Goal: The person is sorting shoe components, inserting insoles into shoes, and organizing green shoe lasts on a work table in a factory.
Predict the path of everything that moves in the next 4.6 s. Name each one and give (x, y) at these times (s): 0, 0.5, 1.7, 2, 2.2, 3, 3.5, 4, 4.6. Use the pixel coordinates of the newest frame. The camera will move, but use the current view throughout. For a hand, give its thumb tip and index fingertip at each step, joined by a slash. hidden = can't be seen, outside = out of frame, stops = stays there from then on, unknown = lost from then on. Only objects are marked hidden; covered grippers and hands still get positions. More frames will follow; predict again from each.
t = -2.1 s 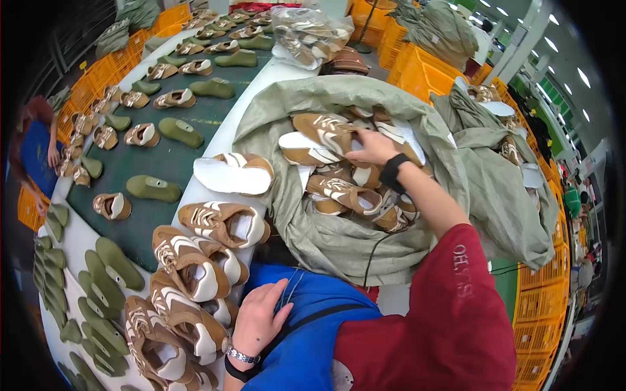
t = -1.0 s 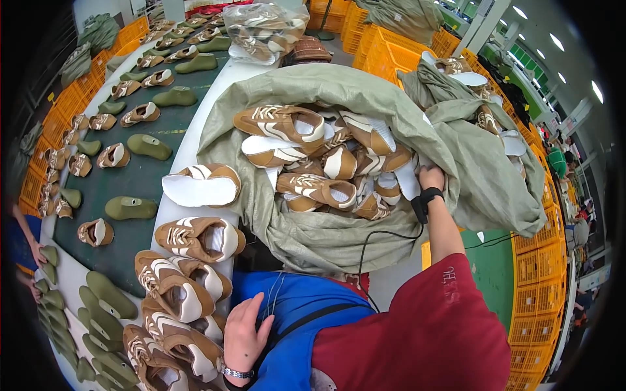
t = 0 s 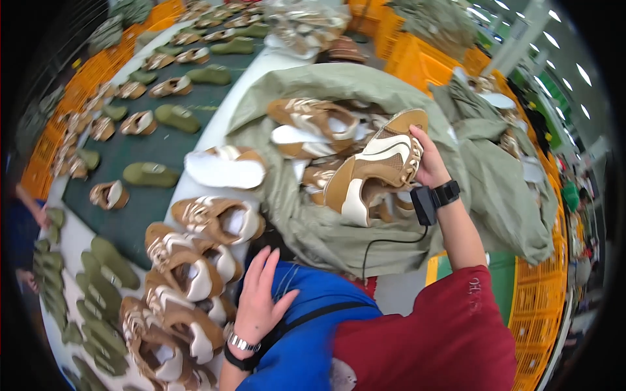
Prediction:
brown and white sneaker upper: (377, 168) (235, 239) (110, 291) (71, 282) (65, 266) (67, 259) stops
brown and white sneaker upper: (226, 167) (226, 167) (226, 167) (226, 167) (226, 167) (226, 167) (227, 178) (193, 116) (81, 193)
green shoe last: (115, 262) (115, 262) (115, 262) (115, 262) (115, 262) (127, 235) (130, 230) stops
left hand: (292, 293)/(276, 252) (247, 295)/(211, 274) (96, 355)/(96, 340) (66, 291)/(59, 298) (80, 270)/(63, 254) (134, 249)/(139, 241) (123, 273)/(116, 244) (167, 389)/(147, 378) outside
right hand: (412, 127)/(398, 128) (282, 149)/(275, 168) (230, 170)/(221, 174) (254, 178)/(247, 179) (256, 177)/(250, 178) (271, 180)/(267, 182) (256, 182)/(259, 178) (225, 154)/(223, 140) (80, 181)/(82, 174)

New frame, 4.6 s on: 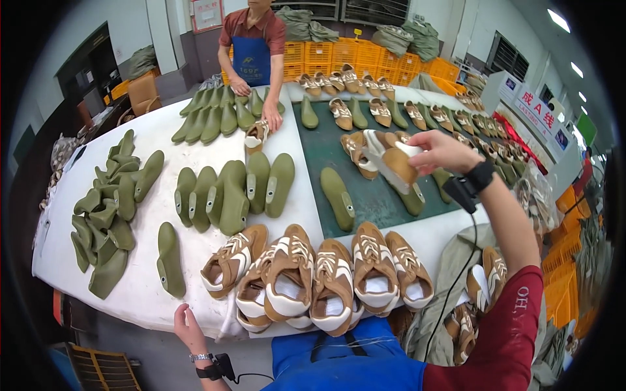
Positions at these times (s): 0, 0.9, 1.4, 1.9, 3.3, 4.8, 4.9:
brown and white sneaker upper: (391, 159) (320, 151) (318, 158) (312, 153) (353, 164) stops
large gray-green woven sack: (460, 298) (460, 298) (460, 298) (460, 298) (489, 335) (488, 330) (488, 328)
brown and white sneaker upper: hidden hidden hidden hidden (480, 339) (505, 307) (501, 304)
left hand: (186, 311)/(186, 306) (208, 306)/(205, 301) (201, 312)/(200, 305) (198, 315)/(197, 308) (418, 371)/(427, 373) (407, 370)/(411, 370) (407, 370)/(411, 369)
right hand: (411, 162)/(406, 155) (333, 158)/(333, 153) (323, 164)/(324, 163) (320, 165)/(313, 150) outside/(445, 389) (492, 303)/(505, 297) (491, 297)/(505, 289)

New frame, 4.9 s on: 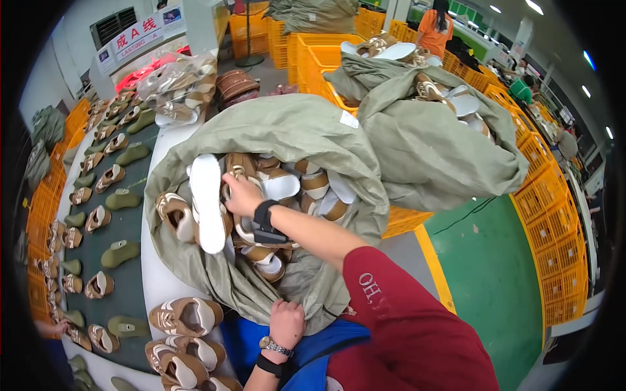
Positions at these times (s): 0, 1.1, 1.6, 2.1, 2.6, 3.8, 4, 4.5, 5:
large gray-green woven sack: (268, 210) (262, 218) (263, 216) (265, 221) (241, 229) stops
brown and white sneaker upper: (209, 203) (209, 203) (209, 203) (209, 203) (209, 203) (149, 370) (143, 333) (159, 325) (159, 325)
brown and white sneaker upper: (242, 188) (252, 206) (252, 206) (252, 206) (252, 206) (252, 206) (188, 257) (198, 254) (204, 307)
brown and white sneaker upper: hidden hidden hidden (307, 193) (253, 223) stops
left hand: (299, 319)/(298, 315) (298, 317)/(302, 309) (303, 316)/(307, 306) (300, 320)/(303, 313) (275, 326)/(260, 310) (209, 388)/outside (194, 351)/(169, 356) (196, 345)/(173, 344) (221, 369)/(162, 360)
right hand: (229, 203)/(224, 181) (347, 177)/(352, 183) (338, 185)/(345, 185) (293, 207)/(291, 207) (226, 209)/(238, 214) (127, 287)/(126, 283) (183, 255)/(179, 250) (205, 236)/(204, 220) (174, 235)/(181, 248)

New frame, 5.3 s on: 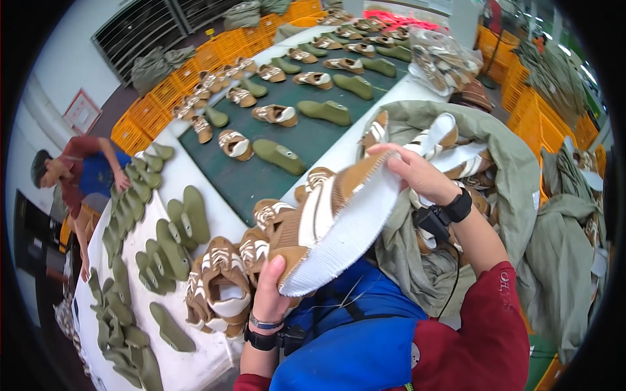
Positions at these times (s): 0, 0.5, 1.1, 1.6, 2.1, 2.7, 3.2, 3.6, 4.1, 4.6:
brown and white sneaker upper: (335, 223) (257, 235) (160, 192) (167, 179) stops
brown and white sneaker upper: (430, 139) (430, 139) (430, 139) (424, 147) (376, 156) (309, 181) (285, 188) (164, 193) (146, 212) (146, 212)
brown and white sneaker upper: (375, 132) (375, 132) (375, 132) (375, 132) (375, 132) (375, 132) (375, 132) (375, 132) (375, 132) (369, 144)
left hand: (279, 260)/(292, 243) (190, 281)/(201, 257) (164, 199)/(158, 192) (175, 228)/(174, 213) (311, 160)/(305, 130) (234, 200)/(235, 202) (288, 243)/(275, 172) (160, 207)/(158, 195) (158, 218)/(157, 203) (234, 210)/(243, 186)
right hand: (387, 152)/(377, 165) (351, 152)/(340, 159) (422, 166)/(421, 166) (442, 136)/(459, 125) (428, 154)/(424, 131) (366, 163)/(350, 146) (311, 199)/(283, 182) (381, 177)/(375, 147) (387, 147)/(395, 151) (360, 156)/(363, 158)

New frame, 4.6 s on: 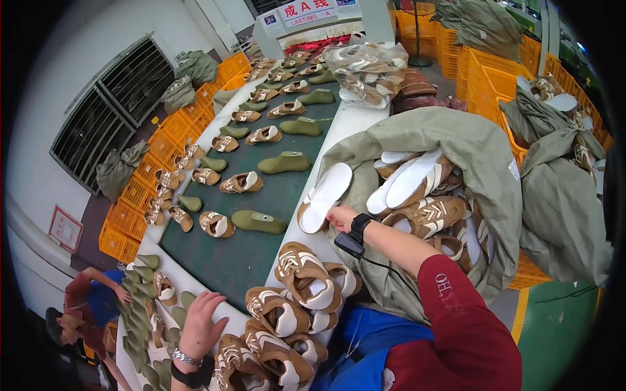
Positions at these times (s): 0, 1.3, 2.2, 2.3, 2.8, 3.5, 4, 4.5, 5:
green shoe last: (189, 301) (189, 301) (189, 301) (189, 301) (189, 301) (201, 316) (227, 281) (233, 263) (229, 256)
brown and white sneaker upper: (324, 197) (214, 307) (188, 317) (198, 329) (233, 305) (342, 220) (344, 218) (344, 217) (258, 272)
left hand: (221, 324)/(217, 303) (183, 344)/(190, 304) (230, 353)/(225, 346) (235, 355)/(224, 343) (293, 339)/(278, 329) (206, 327)/(191, 318) (233, 286)/(225, 278) (233, 273)/(223, 261) (286, 328)/(279, 306)
right hand: (319, 214)/(325, 211) (272, 216)/(263, 227) (303, 241)/(294, 237) (319, 238)/(311, 234) (311, 328)/(275, 303) (380, 242)/(373, 231) (377, 249)/(374, 241) (373, 250)/(371, 241) (316, 310)/(301, 298)

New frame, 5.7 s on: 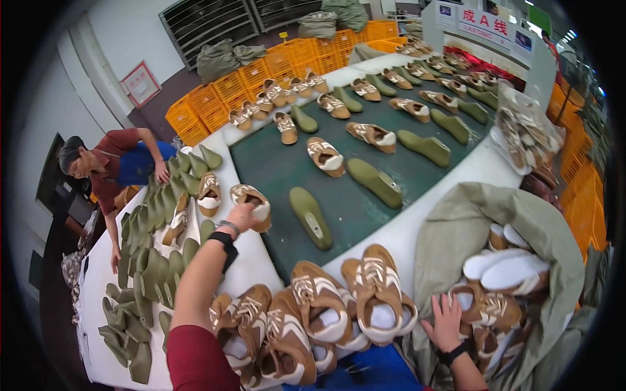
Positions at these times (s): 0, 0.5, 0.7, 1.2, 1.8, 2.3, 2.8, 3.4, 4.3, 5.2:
brown and white sneaker upper: (251, 206) (263, 194) (269, 192) stops
brown and white sneaker upper: (486, 307) (486, 307) (486, 307) (473, 329) (365, 340) (198, 257) (185, 217) stops
brown and white sneaker upper: hidden hidden hidden (502, 309) (502, 309) (502, 309) (502, 309) (502, 309) (503, 318) (355, 375)
left hand: (261, 221)/(255, 212) (260, 216)/(255, 199) (239, 212)/(239, 193) outside (355, 390)/(368, 359) (183, 258)/(189, 255) (166, 261)/(170, 252) outside outside/(316, 385) (318, 331)/(334, 314)
right hand: (425, 325)/(436, 300) (428, 330)/(438, 305) (436, 316)/(442, 306) (452, 349)/(457, 357) outside (490, 293)/(489, 299) (514, 296)/(512, 301) (502, 304)/(507, 299) (504, 310)/(514, 303) (406, 377)/(410, 360)

